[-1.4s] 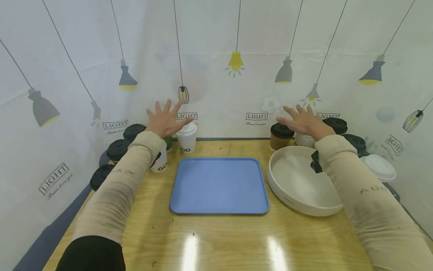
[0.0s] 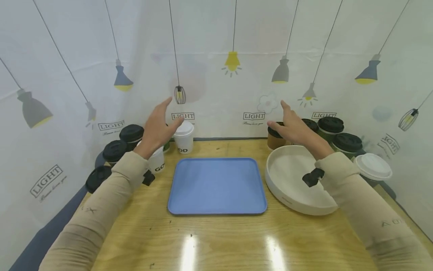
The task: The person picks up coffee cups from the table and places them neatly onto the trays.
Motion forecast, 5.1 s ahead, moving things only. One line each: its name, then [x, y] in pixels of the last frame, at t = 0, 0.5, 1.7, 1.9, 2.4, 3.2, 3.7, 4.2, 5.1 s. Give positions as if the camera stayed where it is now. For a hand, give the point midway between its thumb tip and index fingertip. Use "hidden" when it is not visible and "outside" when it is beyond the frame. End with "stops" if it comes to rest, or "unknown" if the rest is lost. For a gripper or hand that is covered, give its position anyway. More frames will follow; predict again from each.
green cup with black lid: [99, 181] [99, 181] [99, 181] [99, 181] [99, 181] [99, 181] [99, 181] [99, 181] [120, 180]
left hand: [180, 108] [179, 132] [176, 180] [175, 181] [173, 185] [170, 177] [129, 155] [108, 163] [121, 168]
right hand: [273, 112] [260, 135] [253, 179] [256, 186] stops

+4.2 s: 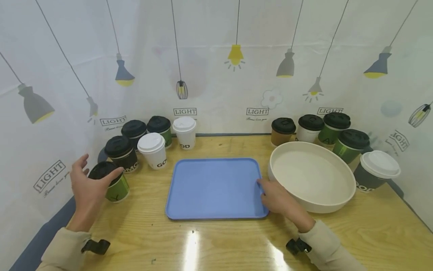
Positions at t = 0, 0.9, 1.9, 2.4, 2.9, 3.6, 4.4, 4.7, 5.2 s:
green cup with black lid: [112, 183] [118, 179] [176, 159] [181, 157] stops
left hand: [110, 159] [123, 165] [179, 147] [184, 146] [186, 148] [187, 149] [165, 155] [139, 156] [121, 154]

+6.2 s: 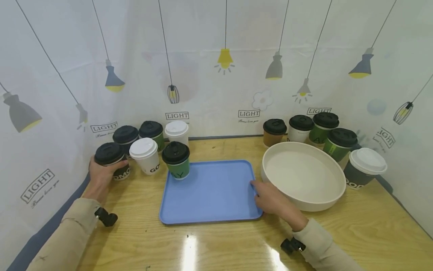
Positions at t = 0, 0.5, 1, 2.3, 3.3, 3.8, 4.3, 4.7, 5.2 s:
dark lettered cup with black lid: [114, 161] [111, 166] [124, 175] [205, 174] [213, 159] stops
left hand: [121, 155] [120, 159] [136, 167] [210, 168] [217, 154] [217, 153] [217, 154] [217, 155] [210, 158]

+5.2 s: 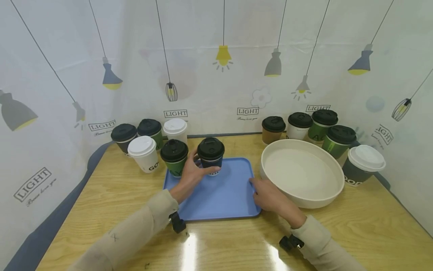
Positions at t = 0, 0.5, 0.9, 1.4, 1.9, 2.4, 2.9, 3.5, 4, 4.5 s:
white cup with white lid: [144, 155] [144, 155] [144, 155] [144, 155] [145, 152] [144, 153] [140, 156] [139, 159] [142, 165] [160, 167]
left hand: [209, 156] [204, 164] [187, 168] [143, 151] [142, 147] [147, 148] [145, 150] [145, 152] [148, 158] [167, 159]

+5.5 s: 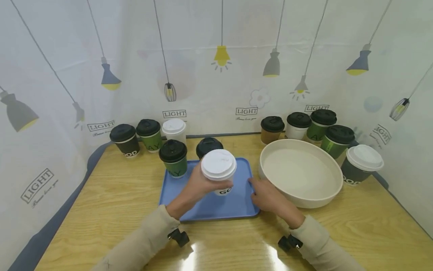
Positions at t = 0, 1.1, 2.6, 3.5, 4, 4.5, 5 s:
white cup with white lid: [220, 172] [242, 161] [241, 155] stops
left hand: [226, 166] [242, 159] [237, 164] [210, 171] [178, 164] [153, 154] [127, 142]

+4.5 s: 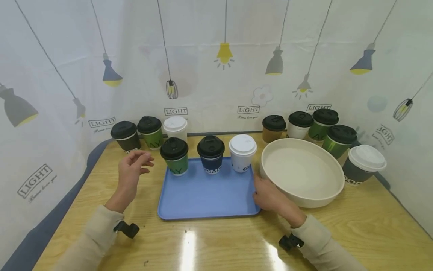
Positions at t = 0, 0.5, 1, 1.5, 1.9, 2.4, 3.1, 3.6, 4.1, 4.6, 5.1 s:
black GOOD cup with black lid: [127, 138] [127, 138] [127, 138] [127, 138] [127, 138] [126, 142] [125, 147] [126, 150] [129, 156] [141, 162] [151, 169]
left hand: [154, 152] [129, 140] [126, 135] [127, 133] [128, 132] [128, 136] [130, 140] [132, 142] [136, 147] [148, 156] [159, 161]

